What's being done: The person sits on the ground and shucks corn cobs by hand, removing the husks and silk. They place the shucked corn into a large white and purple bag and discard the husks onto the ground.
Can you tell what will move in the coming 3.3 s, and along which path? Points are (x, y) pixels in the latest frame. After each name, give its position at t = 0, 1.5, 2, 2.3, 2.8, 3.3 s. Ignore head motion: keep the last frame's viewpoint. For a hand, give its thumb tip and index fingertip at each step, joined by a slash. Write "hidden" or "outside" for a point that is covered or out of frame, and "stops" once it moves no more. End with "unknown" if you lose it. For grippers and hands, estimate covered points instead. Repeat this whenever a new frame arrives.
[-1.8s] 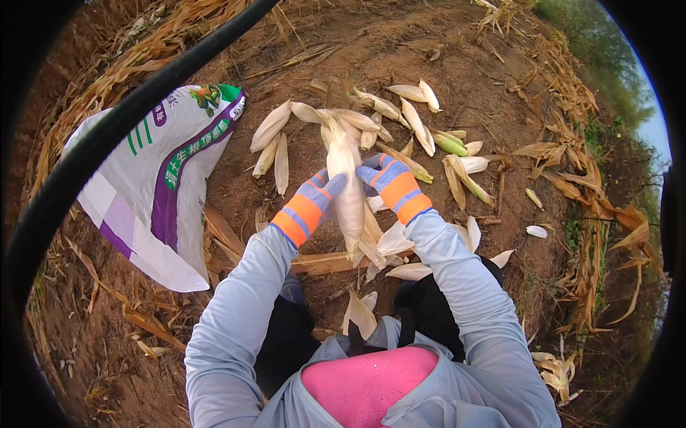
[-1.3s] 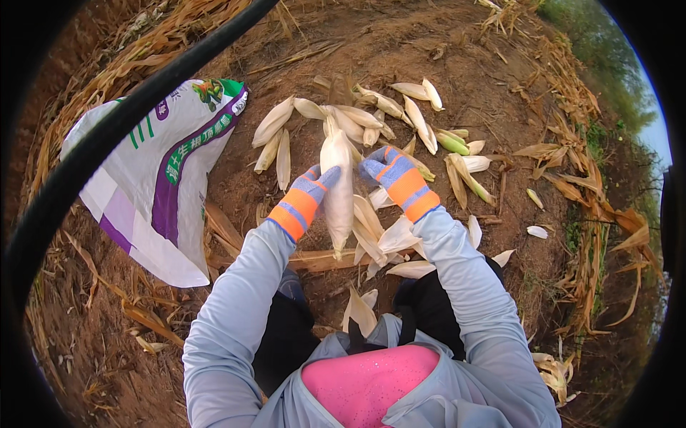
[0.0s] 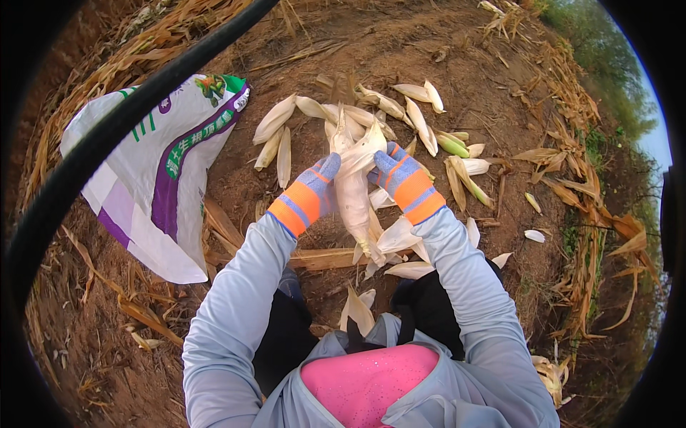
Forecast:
large ear of corn: (350, 190) (317, 182) (334, 192) (339, 179) (345, 179) (339, 177)
left hand: (339, 157)/(353, 157) (301, 145)/(312, 148) (319, 156)/(333, 162) (317, 150)/(332, 157) (321, 152)/(353, 162) (315, 144)/(339, 154)
right hand: (375, 154)/(371, 150) (378, 204)/(385, 200) (349, 174)/(355, 171) (340, 187)/(355, 169) (355, 166)/(354, 162) (360, 165)/(363, 163)

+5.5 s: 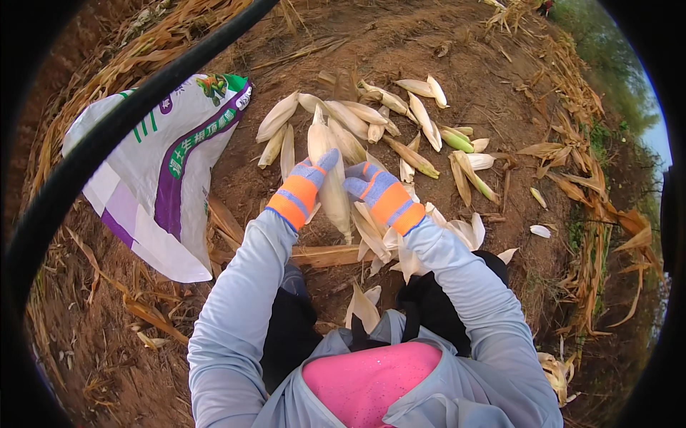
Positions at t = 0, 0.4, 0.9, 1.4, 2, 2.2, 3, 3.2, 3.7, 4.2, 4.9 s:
large ear of corn: (329, 177) (343, 176) (315, 166) (315, 163) (293, 158) (324, 173) (352, 179) (352, 176) (347, 180) (350, 179) (352, 184)
broad pale corn husk: hidden hidden (360, 158) (372, 181) (397, 207) stops
left hand: (333, 150)/(333, 158) (329, 144)/(349, 154) (301, 141)/(313, 150) (292, 140)/(294, 153) (297, 138)/(290, 137) (329, 152)/(323, 148) (350, 175)/(349, 157) (357, 178)/(343, 156) (359, 176)/(348, 166) (363, 180)/(352, 162) (352, 180)/(364, 164)
right hand: (346, 182)/(347, 175) (365, 161)/(360, 164) (394, 147)/(390, 144) (377, 169)/(376, 161) (390, 178)/(392, 169) (383, 173)/(379, 165) (365, 167)/(371, 164) (365, 170)/(369, 167) (369, 158)/(363, 159) stops

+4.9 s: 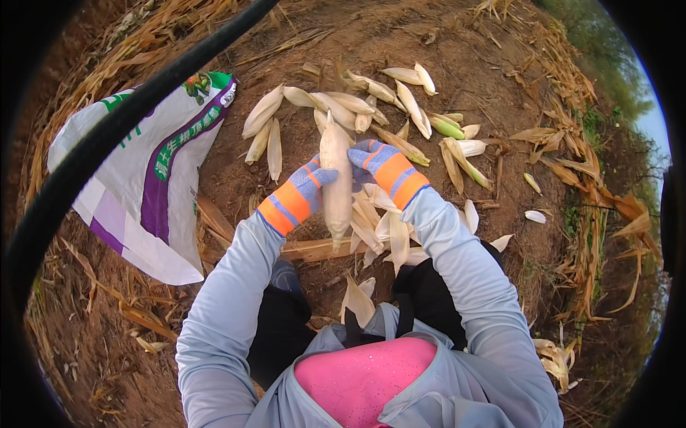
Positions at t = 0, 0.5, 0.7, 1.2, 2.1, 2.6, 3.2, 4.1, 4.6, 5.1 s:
large ear of corn: (336, 177) (335, 175) (336, 173) (334, 175) (331, 187) (341, 185) (283, 161) (308, 168) (323, 161) (320, 167)
left hand: (335, 172)/(347, 155) (342, 170)/(339, 150) (351, 174)/(339, 153) (360, 177)/(344, 155) (337, 158)/(331, 159) (323, 146)/(338, 156) (262, 132)/(268, 135) (296, 136)/(292, 141) (286, 131)/(309, 138) (307, 141)/(320, 143)
right hand: (350, 152)/(349, 153) (353, 158)/(350, 160) (353, 149)/(351, 151) (342, 164)/(350, 154) (342, 161)/(348, 154) (354, 147)/(354, 144) (361, 176)/(361, 173) (357, 187)/(365, 168) (339, 180)/(338, 176) (340, 167)/(338, 166)

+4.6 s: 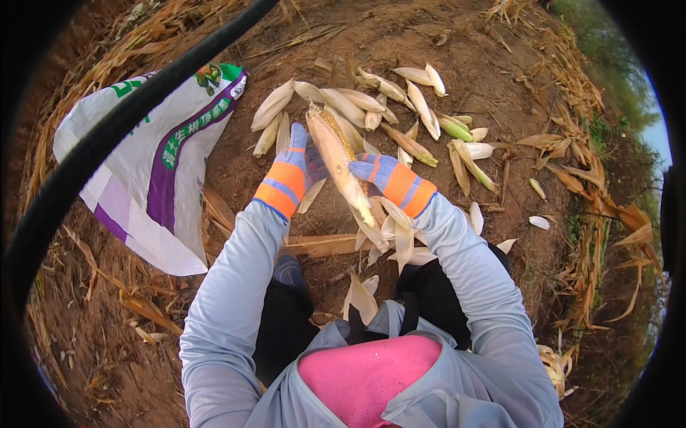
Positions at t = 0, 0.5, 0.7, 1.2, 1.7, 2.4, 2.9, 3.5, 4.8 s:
large ear of corn: (336, 156) (332, 162) (341, 168) (327, 166) (281, 151) (308, 145) (303, 141) (308, 150) (320, 161)
left hand: (300, 124)/(322, 132) (321, 135)/(333, 138) (338, 145)/(339, 146) (321, 136)/(323, 144) (277, 124)/(275, 130) (296, 122)/(302, 121) (291, 121)/(294, 123) (284, 125)/(302, 131) (305, 125)/(340, 136)
right hand: (352, 175)/(350, 171) (353, 163)/(350, 162) (357, 156)/(362, 156) (371, 142)/(369, 143) (361, 160)/(362, 161) (333, 189)/(334, 199) (342, 177)/(351, 169) (336, 198)/(346, 189) (446, 118)/(450, 119)

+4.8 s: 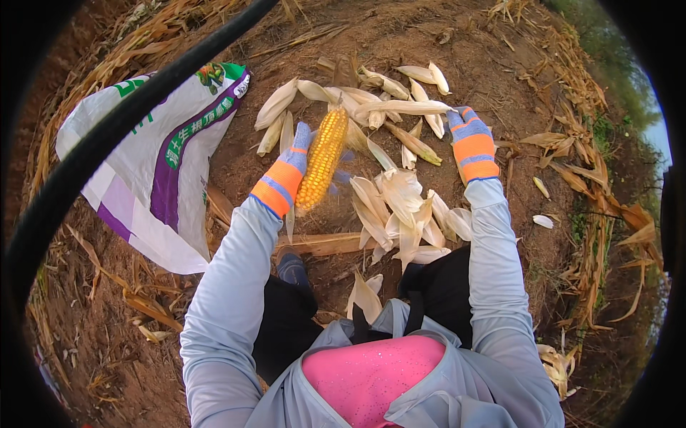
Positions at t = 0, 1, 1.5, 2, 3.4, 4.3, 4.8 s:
large ear of corn: (323, 159) (352, 162) (348, 147) (367, 126) (367, 145) (356, 122) (335, 112)
left hand: (308, 123)/(342, 134) (335, 136)/(329, 122) (275, 120)/(303, 124) (264, 118)/(289, 123) (347, 173)/(341, 132) (339, 149)/(325, 119) (310, 130)/(305, 116)
right hand: (449, 115)/(453, 116) (382, 126)/(372, 132) (393, 122)/(379, 122) (409, 109)/(386, 115) (398, 120)/(389, 137) (375, 131)/(356, 137) (384, 159)/(392, 153)

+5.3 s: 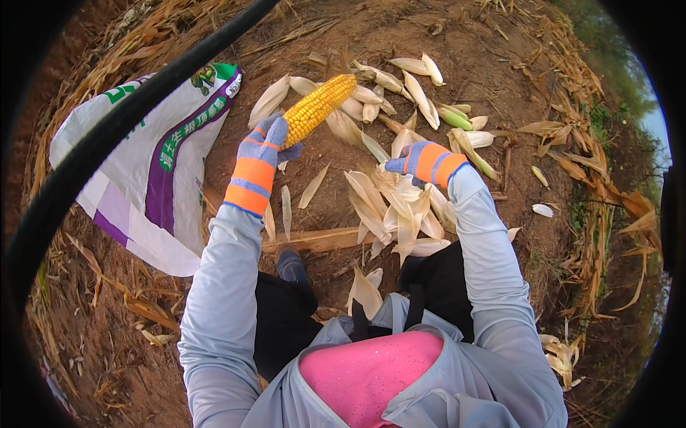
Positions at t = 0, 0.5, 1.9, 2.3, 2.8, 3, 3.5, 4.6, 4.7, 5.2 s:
large ear of corn: (315, 109) (350, 122) (345, 148) (372, 119) (361, 135) (347, 157) (359, 139) (387, 111) (390, 107) (377, 118)
left hand: (279, 120)/(284, 116) (301, 123)/(323, 135) unknown
right hand: (389, 168)/(405, 169) (388, 105)/(372, 110) (387, 112)/(370, 120) (398, 101)/(371, 108) (397, 112)/(377, 116) (375, 130)/(369, 130) (388, 118)/(388, 125) (432, 98)/(418, 104) (436, 95)/(422, 102) (421, 97)/(410, 104)

